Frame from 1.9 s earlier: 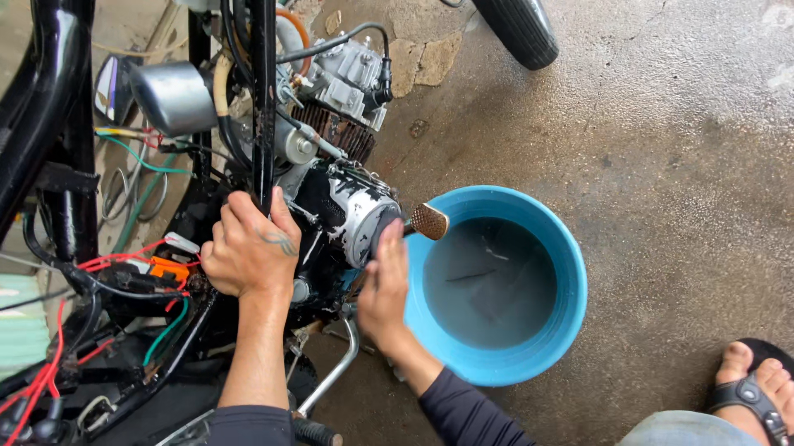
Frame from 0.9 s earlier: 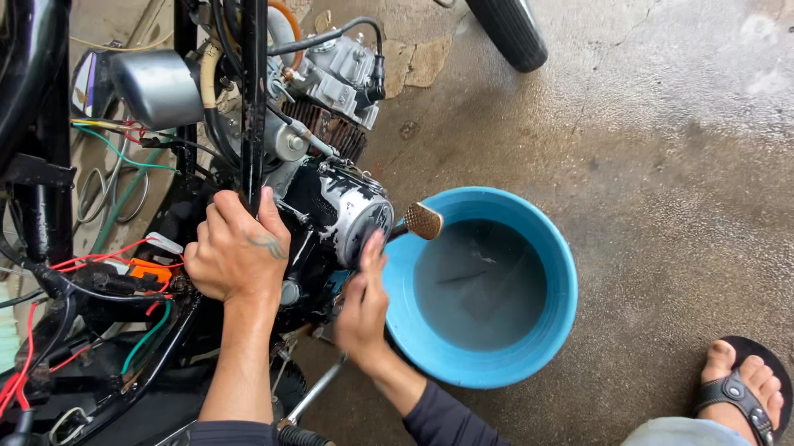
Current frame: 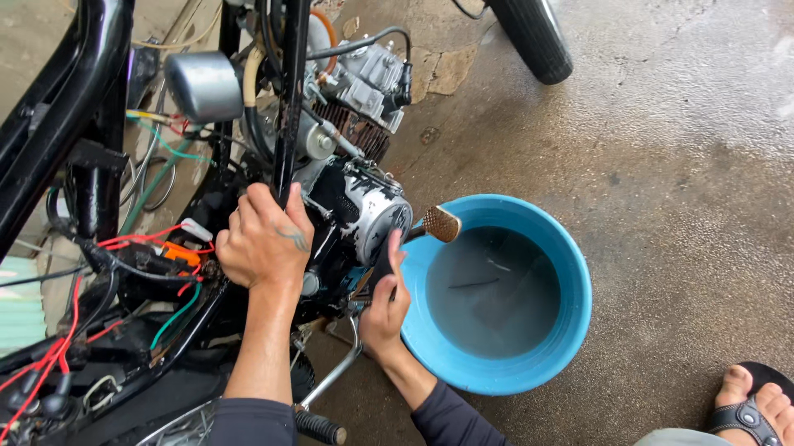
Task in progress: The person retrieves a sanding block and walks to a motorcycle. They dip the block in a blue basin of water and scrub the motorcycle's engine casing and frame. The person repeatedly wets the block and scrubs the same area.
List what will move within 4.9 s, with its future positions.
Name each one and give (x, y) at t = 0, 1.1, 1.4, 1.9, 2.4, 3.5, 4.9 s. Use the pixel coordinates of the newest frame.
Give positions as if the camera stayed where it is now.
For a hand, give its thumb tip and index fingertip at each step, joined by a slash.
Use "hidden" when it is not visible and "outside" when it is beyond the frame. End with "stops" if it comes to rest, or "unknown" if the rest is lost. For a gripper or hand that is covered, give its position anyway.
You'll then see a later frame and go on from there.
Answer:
dark gray sandpaper pad: (382, 261) (368, 275) (383, 251) (405, 214) (365, 275) (399, 228) (368, 279)
right hand: (395, 277)/(388, 240) (375, 289)/(387, 252) (387, 267)/(398, 232) (392, 248)/(410, 216) (375, 283)/(390, 249) (400, 241)/(420, 208) (362, 286)/(396, 246)

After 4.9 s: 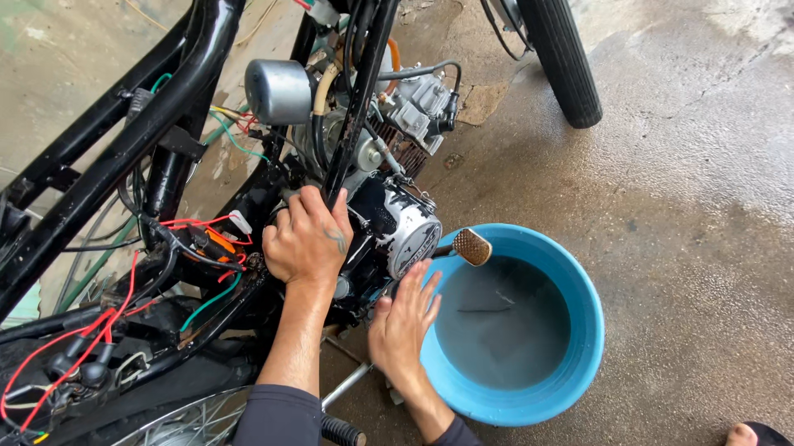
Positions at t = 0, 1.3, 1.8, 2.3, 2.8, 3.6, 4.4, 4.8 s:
dark gray sandpaper pad: (391, 291) (416, 274) (434, 294) (417, 283) (415, 289) (422, 284) (407, 300) (416, 289)
right hand: (386, 297)/(420, 263) (403, 289)/(434, 254) (439, 280)/(443, 272) (418, 262)/(420, 269) (409, 273)/(419, 278) (415, 265)/(422, 273) (404, 278)/(416, 284) (405, 275)/(418, 281)

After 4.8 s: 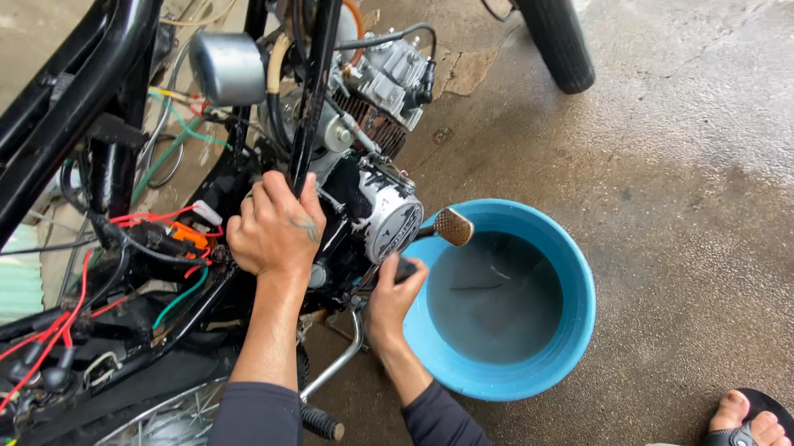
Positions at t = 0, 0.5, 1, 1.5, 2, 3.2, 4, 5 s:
dark gray sandpaper pad: (402, 269) (396, 270) (412, 253) (420, 243) (421, 243) (391, 274) (414, 256) (411, 260)
right hand: (390, 255)/(405, 260) (392, 251)/(400, 259) (402, 235)/(409, 245) (408, 228)/(403, 235) (409, 231)/(404, 235) (382, 261)/(385, 262) (405, 238)/(404, 239) (405, 240)/(400, 246)

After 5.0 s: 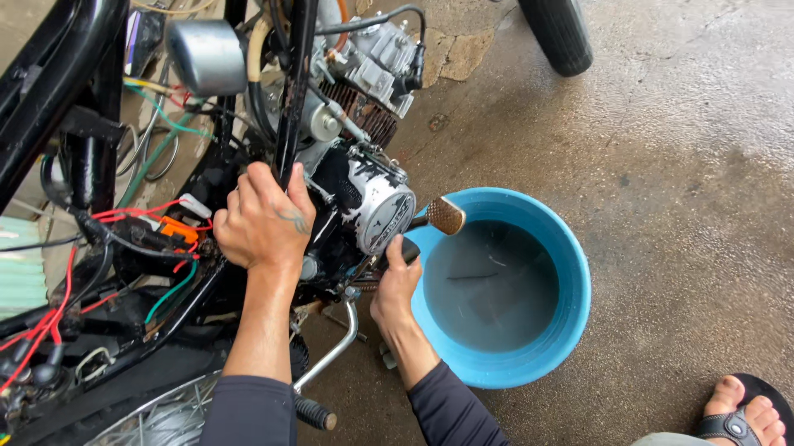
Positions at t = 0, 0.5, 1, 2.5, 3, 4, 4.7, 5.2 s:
dark gray sandpaper pad: (406, 250) (415, 245) (403, 258) (419, 229) (414, 240) (495, 290) (342, 272) (334, 265)
right hand: (399, 230)/(395, 237) (409, 223)/(404, 229) (395, 238)/(395, 245) (419, 204)/(403, 217) (408, 205)/(396, 221) (478, 299)/(498, 293) (354, 306)/(343, 258) (368, 259)/(347, 243)

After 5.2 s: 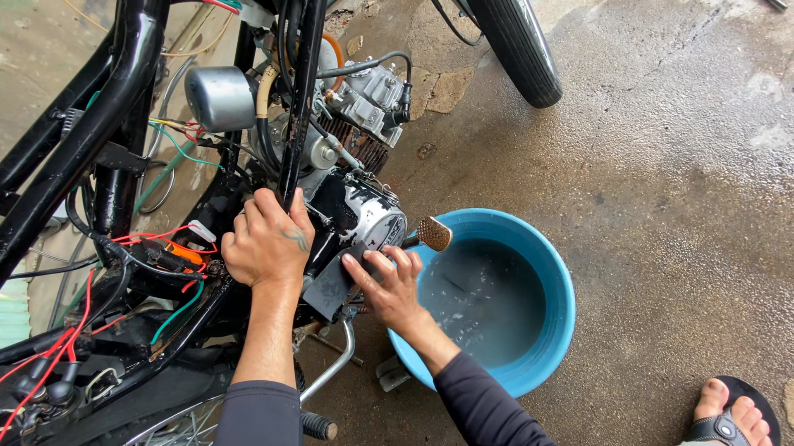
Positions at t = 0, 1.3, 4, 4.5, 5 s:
dark gray sandpaper pad: (333, 285) (362, 236) hidden (369, 258) (360, 273)
left hand: (300, 191)/(272, 209) (404, 250)/(313, 208) (380, 211)/(382, 216) (354, 231)/(358, 238) (346, 251)/(352, 257)
right hand: (364, 278)/(344, 264) (341, 278)/(382, 230) unknown

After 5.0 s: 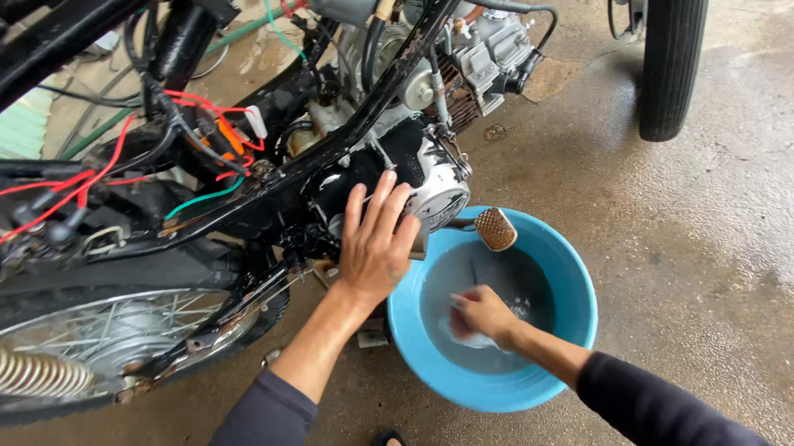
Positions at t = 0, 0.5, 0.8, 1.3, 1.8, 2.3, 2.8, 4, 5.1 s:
dark gray sandpaper pad: (417, 244) (427, 231) (433, 223) (462, 211) (478, 213) (494, 216) (465, 224) (494, 207) (485, 220)
left hand: (413, 215)/(413, 223) (422, 214)/(424, 175) (416, 203)/(412, 203) (448, 198)/(451, 205) (463, 191)/(458, 205) (487, 185)/(479, 203) (477, 196)/(463, 211) (496, 181)/(483, 201) (487, 186)/(477, 206)
right hand: (453, 298)/(453, 319) (432, 174)/(433, 159) (491, 207)/(491, 202) (481, 224)/(489, 229) (476, 234)/(484, 225) (477, 237)/(481, 232) stops

